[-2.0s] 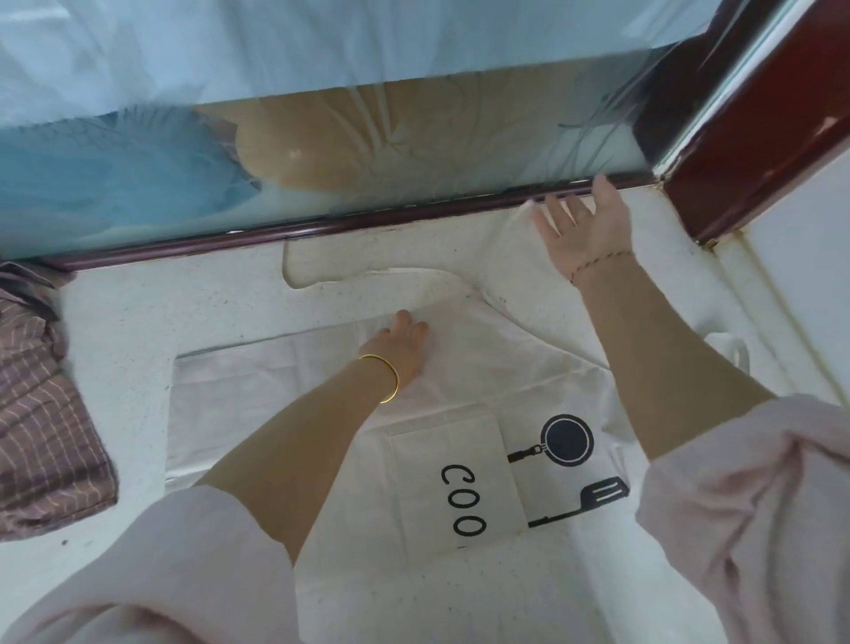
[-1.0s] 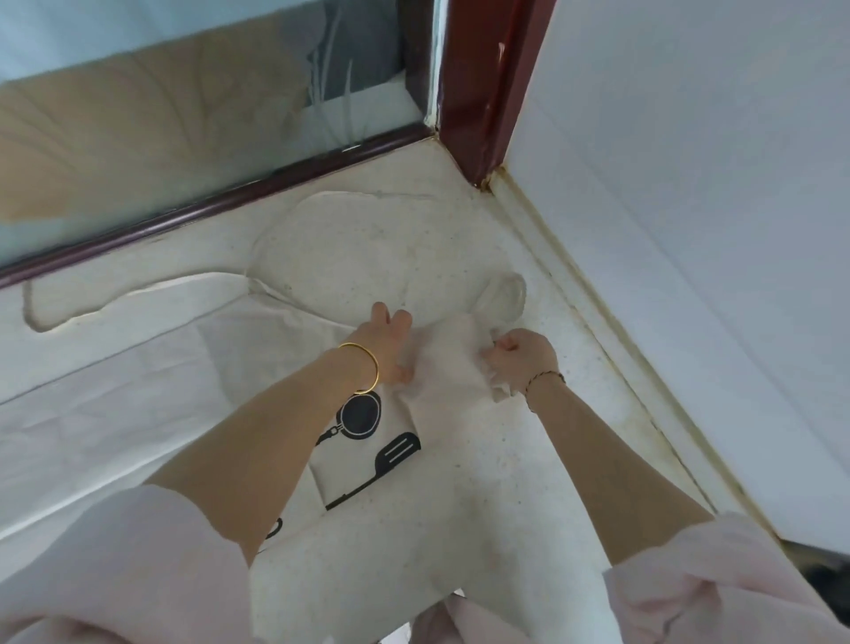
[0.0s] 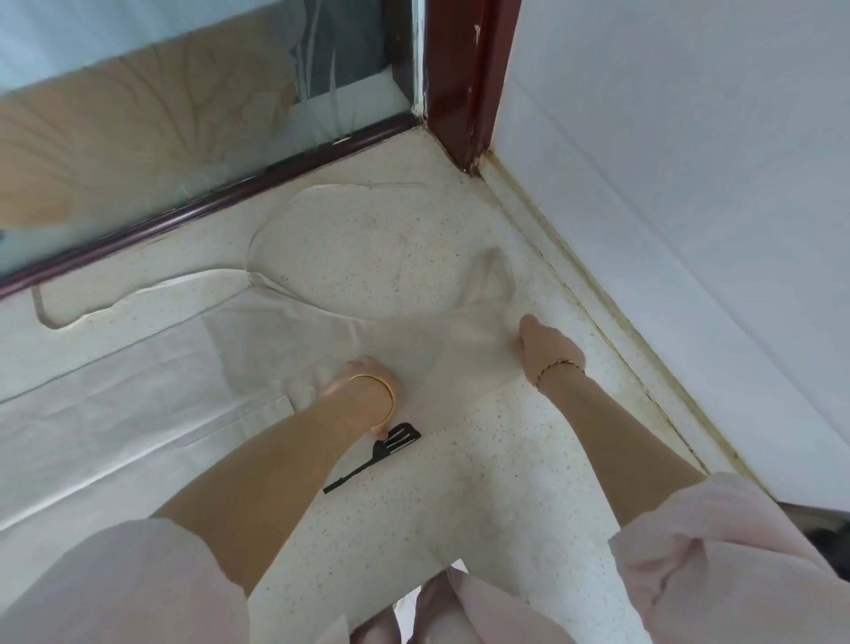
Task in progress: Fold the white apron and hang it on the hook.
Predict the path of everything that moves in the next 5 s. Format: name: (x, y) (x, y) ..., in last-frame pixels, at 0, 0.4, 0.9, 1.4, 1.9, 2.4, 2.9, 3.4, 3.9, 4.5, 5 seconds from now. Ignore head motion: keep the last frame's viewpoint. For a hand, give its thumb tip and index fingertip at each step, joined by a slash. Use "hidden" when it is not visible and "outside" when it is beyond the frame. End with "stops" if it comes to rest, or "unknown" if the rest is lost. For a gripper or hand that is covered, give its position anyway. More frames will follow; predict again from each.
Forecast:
white apron with black utensil print: (232, 396) (232, 379) (241, 371) (255, 370) (261, 371) (280, 367) (294, 369) (285, 363) (274, 346) (261, 341) (253, 338)
left hand: (383, 442)/(364, 388) (412, 337)/(409, 308) (409, 379)/(404, 332) (422, 385)/(407, 328) (431, 371)/(423, 325) (490, 319)/(492, 300) (498, 312)/(487, 296) (492, 302)/(493, 290) (539, 218)/(533, 234) (583, 194)/(583, 186) (498, 175)/(505, 165)
right hand: (523, 337)/(530, 344) (502, 279)/(518, 273) (540, 234)/(549, 226) (560, 213)/(558, 204) (561, 242)/(540, 233) (539, 320)/(541, 322) (544, 290)/(543, 286) (553, 286)/(555, 275) (545, 257)/(543, 261) (544, 289)/(541, 300) (591, 284)/(591, 293)

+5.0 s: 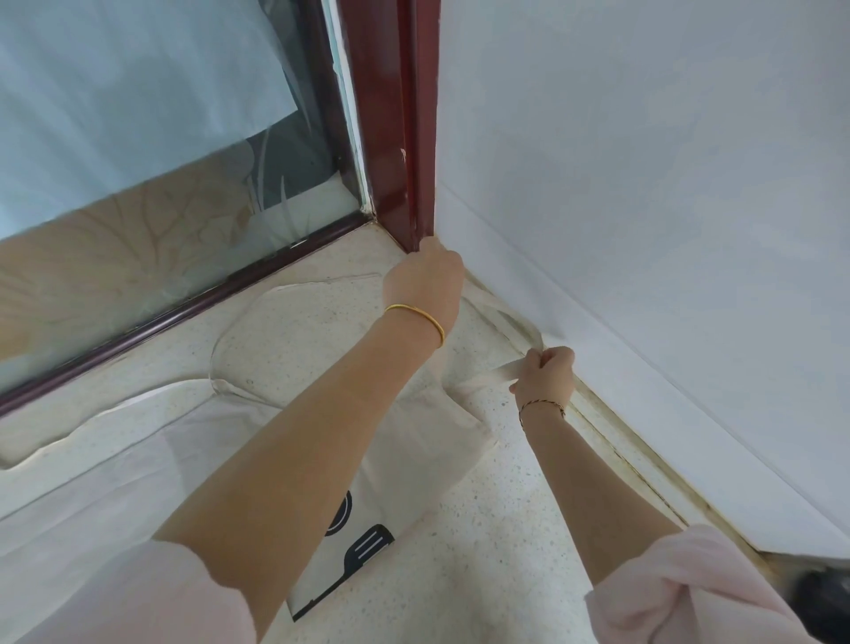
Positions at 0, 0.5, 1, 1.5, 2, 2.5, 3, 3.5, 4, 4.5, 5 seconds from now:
white apron with black utensil print: (212, 458) (228, 460) (161, 518) (169, 539) (171, 543) (181, 547) (181, 548) (180, 567) (174, 567) (157, 512) (165, 503)
left hand: (434, 275)/(440, 264) (490, 221)/(471, 239) (397, 328)/(396, 314) (330, 447)/(311, 462) (286, 479)/(268, 494) (284, 491)/(270, 496) (270, 492)/(251, 492) (99, 482)/(109, 452) (111, 472)/(107, 449) (62, 445)/(67, 442) (25, 617)/(64, 570)
right hand: (541, 353)/(542, 362) (504, 336)/(502, 345) (458, 401)/(480, 382) (435, 434)/(447, 411) (450, 433)/(448, 417) (414, 431)/(409, 417) (401, 427)/(407, 405) (229, 413)/(215, 399) (206, 407)/(197, 396) (183, 357)/(165, 370) (253, 461)/(243, 479)

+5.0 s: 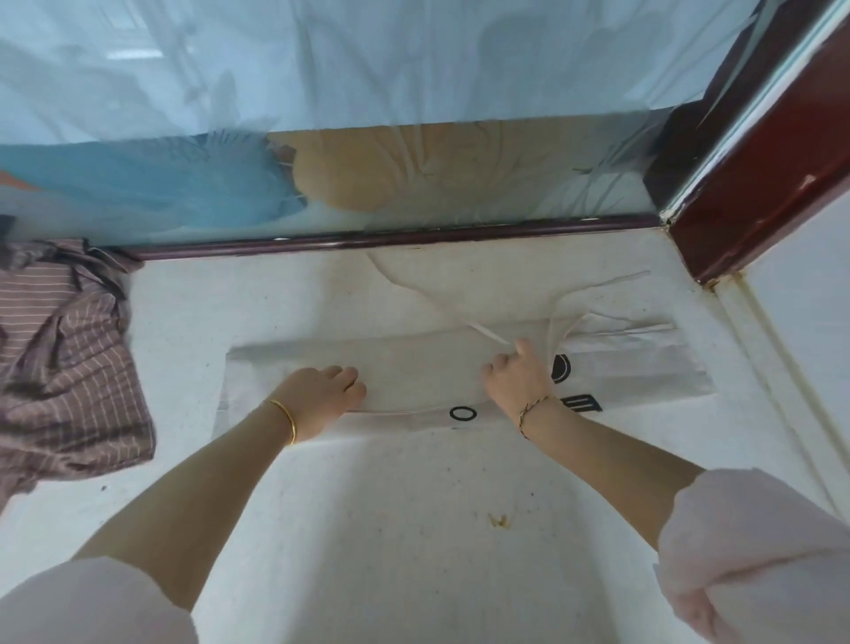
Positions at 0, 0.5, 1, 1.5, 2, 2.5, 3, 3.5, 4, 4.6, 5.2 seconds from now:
white apron with black utensil print: (445, 378) (438, 394) (450, 395) (451, 396) (525, 462) (533, 478) (534, 504) (557, 572) (553, 463) (541, 447) (542, 434)
left hand: (326, 400)/(354, 384) (357, 438)/(365, 402) (412, 375)/(439, 348) (412, 382)/(415, 359) (488, 447)/(501, 418) outside/(512, 633) outside outside (593, 342)/(593, 343) (563, 325)/(562, 318) (564, 309)/(571, 299)
right hand: (530, 386)/(513, 395) (549, 433)/(535, 414) (600, 512)/(606, 510) (505, 434)/(527, 403) (586, 464)/(565, 423) (607, 575)/(579, 516) (599, 590)/(573, 531) (632, 580)/(584, 551) (628, 523)/(593, 505) (593, 484)/(599, 505) (595, 468)/(600, 493)

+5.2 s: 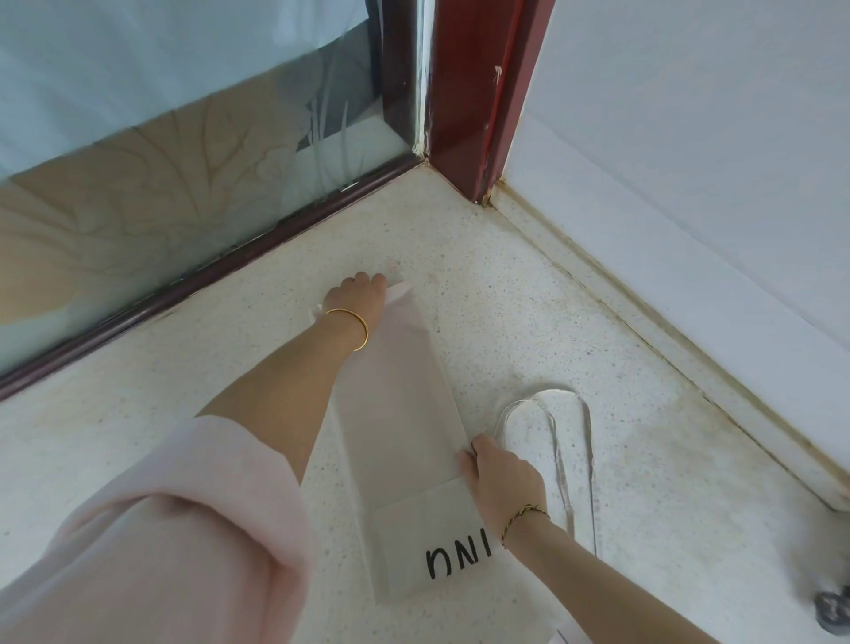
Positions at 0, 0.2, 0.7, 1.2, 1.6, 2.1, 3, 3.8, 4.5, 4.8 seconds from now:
white apron with black utensil print: (405, 441) (400, 431) (401, 427) (396, 413) (401, 415) (402, 420) (394, 410) (386, 395) stops
left hand: (367, 296)/(370, 281) (359, 292)/(360, 274) (406, 343)/(404, 312) (424, 457)/(414, 427) (432, 459)/(416, 419) (449, 584)/(437, 519) (354, 373)/(350, 371) (348, 334)/(342, 336) (403, 381)/(386, 341) (389, 366)/(384, 346)
right hand: (465, 445)/(479, 468) (463, 434)/(476, 450) (467, 446)/(475, 444) (473, 507)/(460, 500) (504, 514)/(472, 493) (480, 415)/(447, 403) (482, 422)/(471, 422) (441, 381)/(462, 400) (457, 362)/(477, 374) (473, 314)/(459, 292)

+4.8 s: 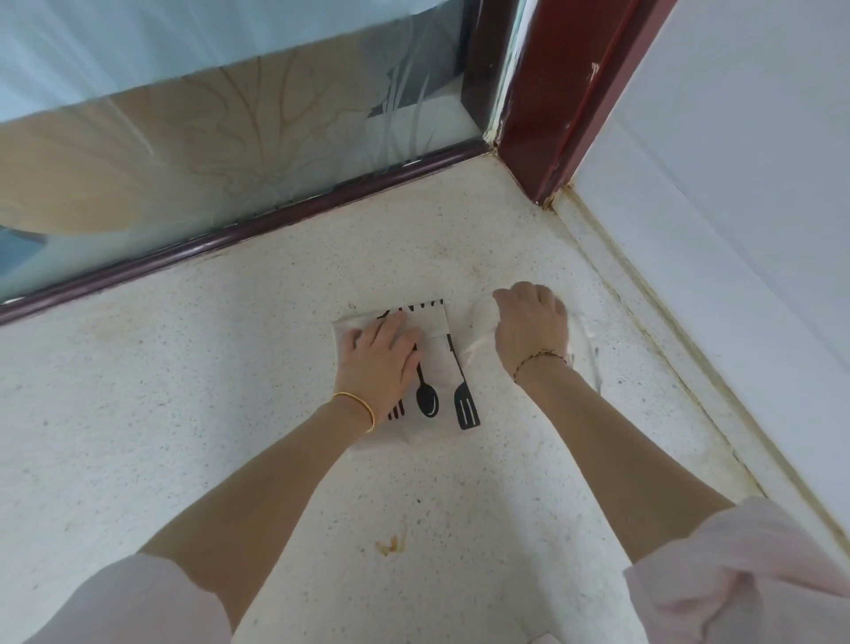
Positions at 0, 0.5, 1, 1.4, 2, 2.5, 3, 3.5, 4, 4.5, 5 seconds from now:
white apron with black utensil print: (409, 374) (407, 380) (404, 367) (382, 251) (401, 412) (391, 443) (379, 436) (373, 433) (376, 426) (384, 423) (388, 431)
left hand: (414, 350)/(412, 329) (363, 334)/(361, 306) (363, 317)/(360, 310) (356, 312)/(370, 276) (384, 446)/(377, 450) (370, 450)/(373, 445) (340, 426)/(339, 424) (321, 415)/(311, 411) (388, 481)/(389, 418) (358, 466)/(358, 446) (342, 424)/(332, 424)
right hand: (509, 317)/(499, 291) (430, 325)/(423, 295) (429, 308)/(424, 298) (452, 284)/(439, 277) (467, 452)/(455, 445) (439, 419)/(435, 408) (421, 392)/(421, 378) (433, 404)/(418, 377) (439, 403)/(429, 387) (440, 451)/(427, 434) (422, 402)/(423, 396)

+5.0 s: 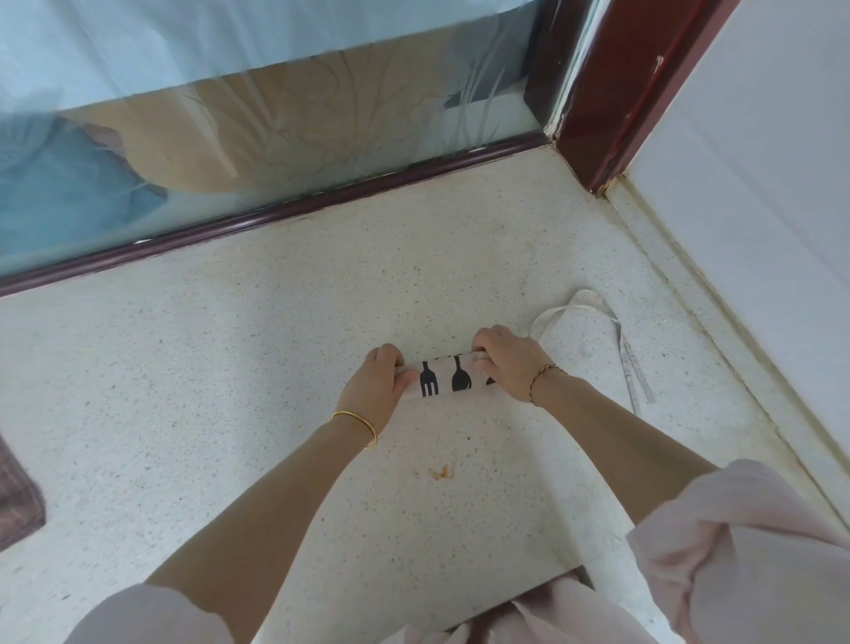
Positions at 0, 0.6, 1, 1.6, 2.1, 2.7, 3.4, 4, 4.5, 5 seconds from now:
white apron with black utensil print: (445, 376) (449, 371) (465, 346) (513, 393) (501, 398) (491, 389) (467, 336) (490, 369) (485, 352) (486, 345)
left hand: (407, 364)/(397, 364) (453, 386)/(449, 355) (457, 350)/(450, 354) (523, 378)/(503, 370) (495, 391)/(500, 371) (491, 379)/(490, 370) (454, 333)/(457, 331) (505, 350)/(514, 340) (476, 334)/(487, 320) (482, 324)/(493, 300)
right hand: (478, 353)/(478, 350) (470, 355)/(487, 340) (535, 356)/(531, 355) (515, 367)/(516, 360) (547, 317)/(531, 289) (530, 326)/(538, 339) (495, 475)/(505, 468) (487, 319)/(477, 275) (494, 332)/(496, 344) (490, 332)/(491, 338)

